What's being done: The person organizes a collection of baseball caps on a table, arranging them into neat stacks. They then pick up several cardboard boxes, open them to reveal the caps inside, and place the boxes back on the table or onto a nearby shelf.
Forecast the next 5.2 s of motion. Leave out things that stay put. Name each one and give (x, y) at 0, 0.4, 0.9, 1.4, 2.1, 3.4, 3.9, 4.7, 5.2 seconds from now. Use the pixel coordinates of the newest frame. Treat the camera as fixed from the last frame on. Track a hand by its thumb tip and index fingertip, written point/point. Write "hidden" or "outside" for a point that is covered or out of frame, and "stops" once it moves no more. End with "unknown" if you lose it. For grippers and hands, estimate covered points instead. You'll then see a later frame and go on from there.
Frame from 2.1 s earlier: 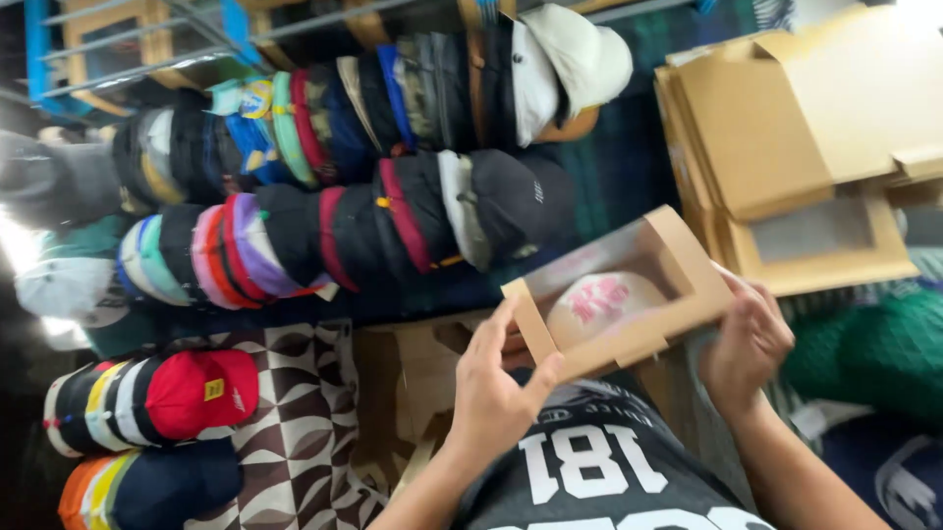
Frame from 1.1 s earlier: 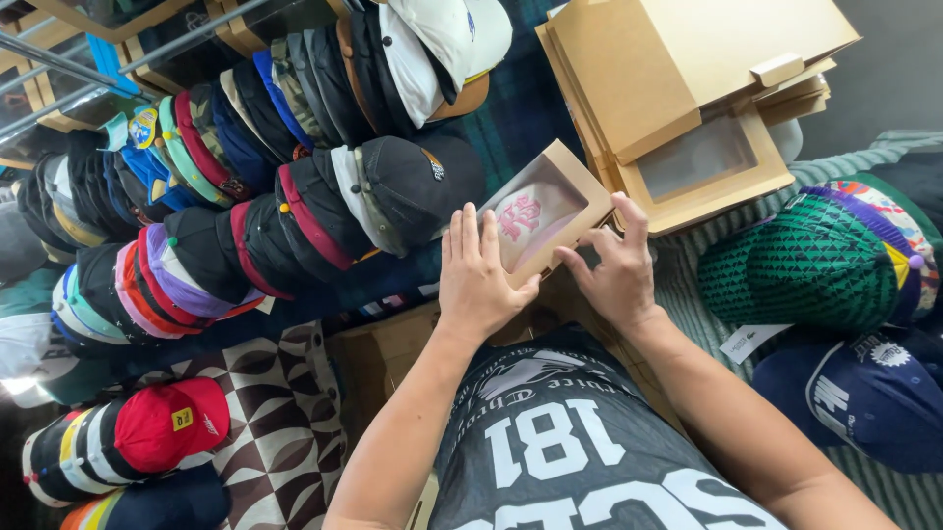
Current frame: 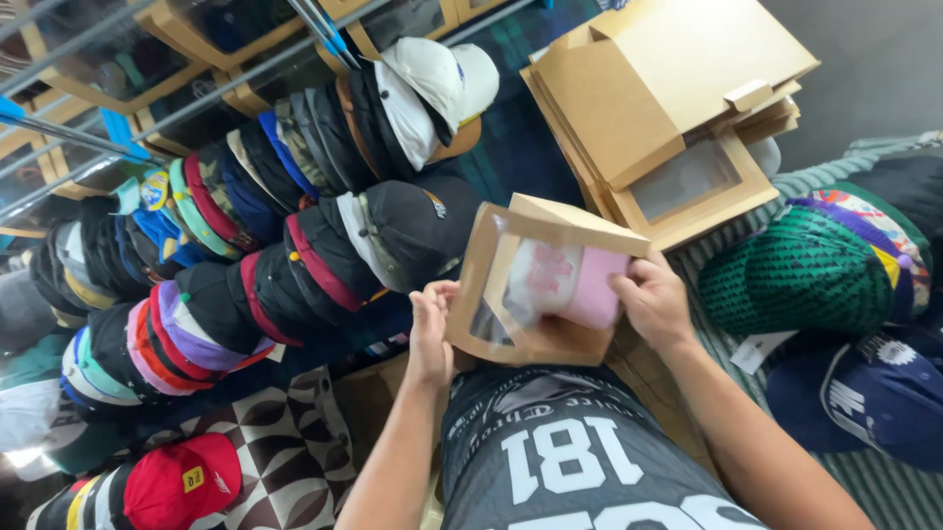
brown cardboard window box: (545, 283) (564, 295) (307, 369) (211, 506) (93, 422) (523, 251) (521, 244) (516, 256) (538, 272)
pink and white cap: (567, 284) (547, 289) (460, 193) (98, 265) (57, 262) stops
left hand: (414, 291)/(458, 290) (430, 305)/(457, 289) (296, 454)/(223, 493) outside outside/(36, 494) (515, 310)/(496, 256) (478, 245)/(482, 227) (466, 250)/(456, 228) (423, 229)/(425, 238)
right hand: (610, 280)/(617, 284) (621, 254)/(606, 229) (545, 184)/(551, 199) (169, 211)/(172, 220) (77, 258)/(82, 256) (540, 283)/(578, 239) (565, 267)/(571, 267) (541, 294)/(582, 248) (607, 230)/(616, 232)

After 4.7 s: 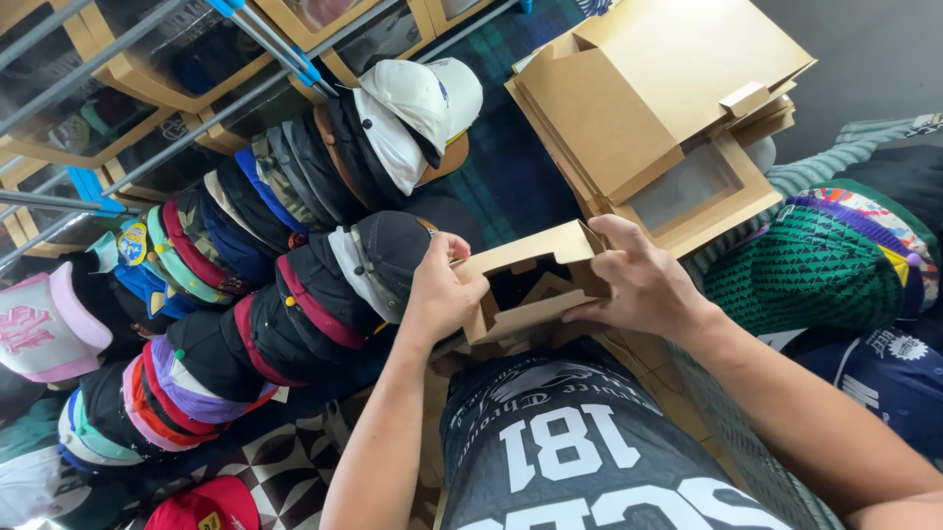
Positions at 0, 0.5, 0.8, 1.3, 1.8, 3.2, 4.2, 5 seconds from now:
brown cardboard window box: (533, 283) (555, 295) (545, 291) (525, 237) (507, 225) (511, 160) (614, 109) (628, 135)
left hand: (480, 279)/(466, 255) (434, 264)/(438, 274) (517, 388)/(493, 288) (481, 240)/(381, 194) (413, 236)/(314, 182) (407, 211)/(355, 173) (600, 1)/outside (578, 16)/outside
right hand: (565, 322)/(604, 272) (625, 247)/(637, 250) (622, 231)/(636, 228) (595, 223)/(597, 190) (577, 237)/(577, 217) (598, 263)/(605, 255) (726, 149)/(722, 130) (729, 158)/(711, 154)

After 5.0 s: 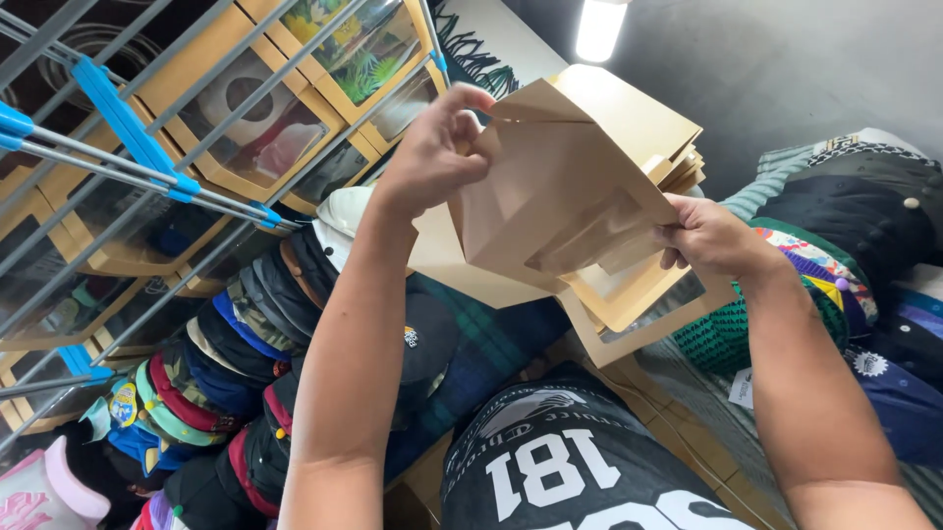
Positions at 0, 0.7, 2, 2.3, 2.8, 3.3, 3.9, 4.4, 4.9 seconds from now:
brown cardboard window box: (567, 213) (614, 161) (591, 190) (604, 183) (595, 173) stops
brown cardboard window box: (37, 291) (37, 291) (37, 291) (37, 291) (37, 291) (37, 291) (26, 283) (49, 356) (271, 500)
black cap with white lettering: hidden hidden hidden hidden (31, 297) (31, 297) (25, 290) (43, 368) (256, 495)
left hand: (479, 160)/(496, 116) (508, 91)/(432, 42) (567, 266)/(527, 227) (556, 269)/(513, 226) (347, 441)/(341, 424) (136, 438)/(106, 425) (98, 352)/(36, 345) (69, 448)/(44, 451) outside
right hand: (651, 231)/(636, 229) (715, 188)/(718, 185) (631, 178)/(663, 123) (598, 128)/(627, 70) (379, 315)/(399, 306) (124, 331)/(117, 276) (130, 306)/(140, 248) (187, 313)/(193, 299) (437, 360)/(449, 348)

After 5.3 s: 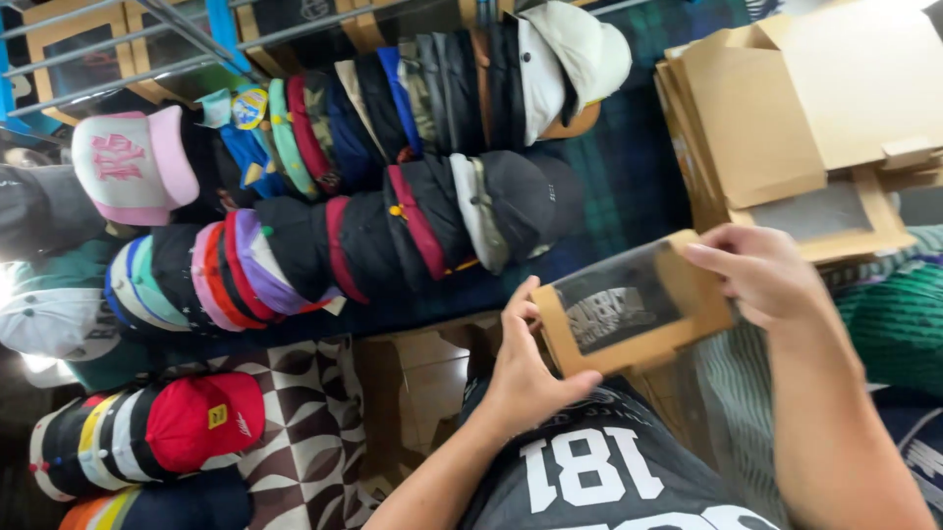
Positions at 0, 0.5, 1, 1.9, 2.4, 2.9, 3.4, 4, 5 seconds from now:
brown cardboard window box: (631, 306) (668, 294) (673, 286) (677, 282) (643, 320) (636, 307) (453, 307) (157, 444) (320, 194)
black cap with white lettering: (619, 309) (655, 297) (659, 291) (675, 303) (655, 320) (640, 311) (477, 296) (178, 155) (134, 170)
left hand: (596, 376)/(544, 318) (644, 359)/(583, 284) (654, 344)/(589, 276) (596, 219)/(620, 216) (587, 302)/(553, 299) (538, 326)/(565, 313) (327, 379)/(336, 329) outside/(139, 481) (311, 324)/(250, 195)
right hand: (681, 246)/(696, 256) (676, 292)/(702, 294) (663, 318)/(692, 313) (675, 307)/(694, 303) (668, 314)/(694, 296) (687, 283)/(684, 266) (549, 253)/(550, 241) (229, 122)/(234, 120) (470, 232)/(431, 41)

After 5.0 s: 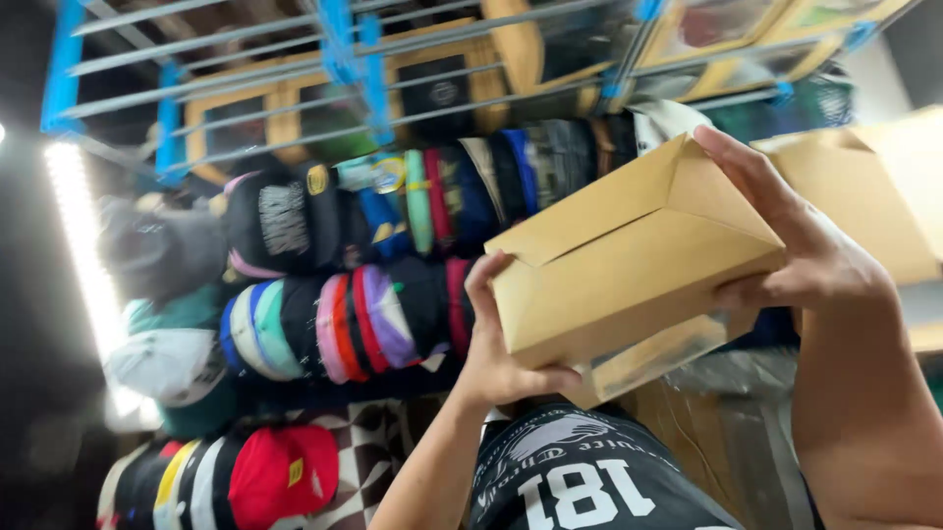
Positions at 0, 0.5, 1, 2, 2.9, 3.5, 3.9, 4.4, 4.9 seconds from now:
brown cardboard window box: (634, 265) (748, 350) (704, 336) (700, 332) (682, 319) (729, 234) (730, 218) outside (878, 231)
left hand: (571, 382)/(500, 258) (773, 368)/(760, 294) (740, 349)/(745, 298) (717, 308)/(717, 304) (696, 401)/(665, 356) (718, 263)/(661, 213) (640, 263)/(636, 245) (678, 303)/(666, 263) (770, 310)/(762, 280)
right hand: (723, 303)/(703, 140) (913, 389)/(860, 256) (775, 406)/(789, 321) (839, 377)/(827, 371) (793, 336)/(806, 329) (887, 295)/(895, 282) (880, 323)/(903, 292) outside (818, 253)/(834, 229)

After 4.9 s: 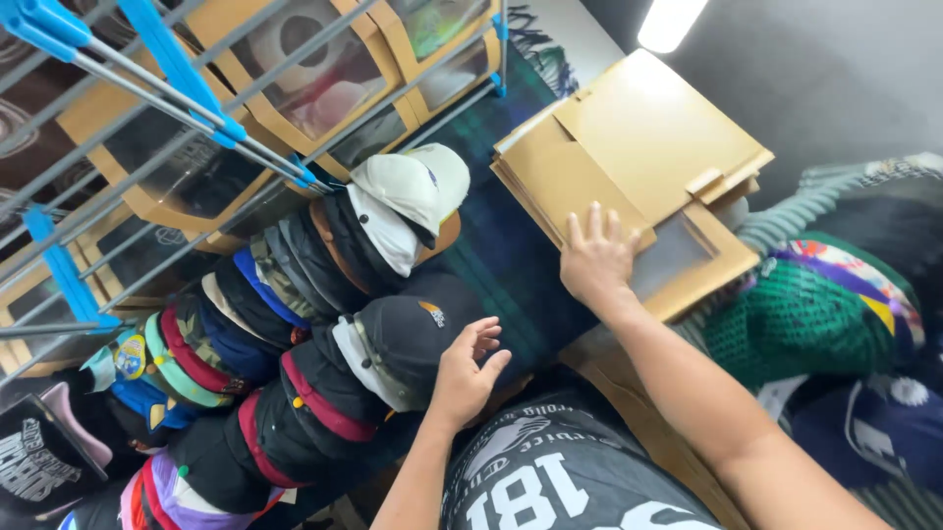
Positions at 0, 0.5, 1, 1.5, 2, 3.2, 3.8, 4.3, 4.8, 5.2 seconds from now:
brown cardboard window box: (169, 159) (169, 159) (169, 142) (129, 255) (347, 384) (544, 393) (550, 378) (539, 404) (560, 411) (574, 408)
black cap with white lettering: (169, 155) (169, 155) (172, 146) (125, 271) (335, 401) (541, 402) (545, 392) (554, 415) (568, 417) (585, 436)
left hand: (507, 353)/(498, 321) (294, 252)/(300, 266) (159, 201)/(162, 220) (98, 340)/(106, 350) (287, 480)/(268, 476) (566, 449)/(526, 417) (585, 424)/(524, 399) (495, 415)/(487, 395) (500, 402)/(495, 402) (520, 429)/(483, 399)
right hand: (567, 247)/(573, 216) (552, 202)/(570, 169) (544, 247)/(554, 218) (438, 321)/(431, 292) (428, 472)/(455, 394) (566, 423)/(595, 395) (586, 397)/(594, 393) (577, 395)/(589, 380) (575, 401)/(593, 376) (618, 384)/(615, 385)

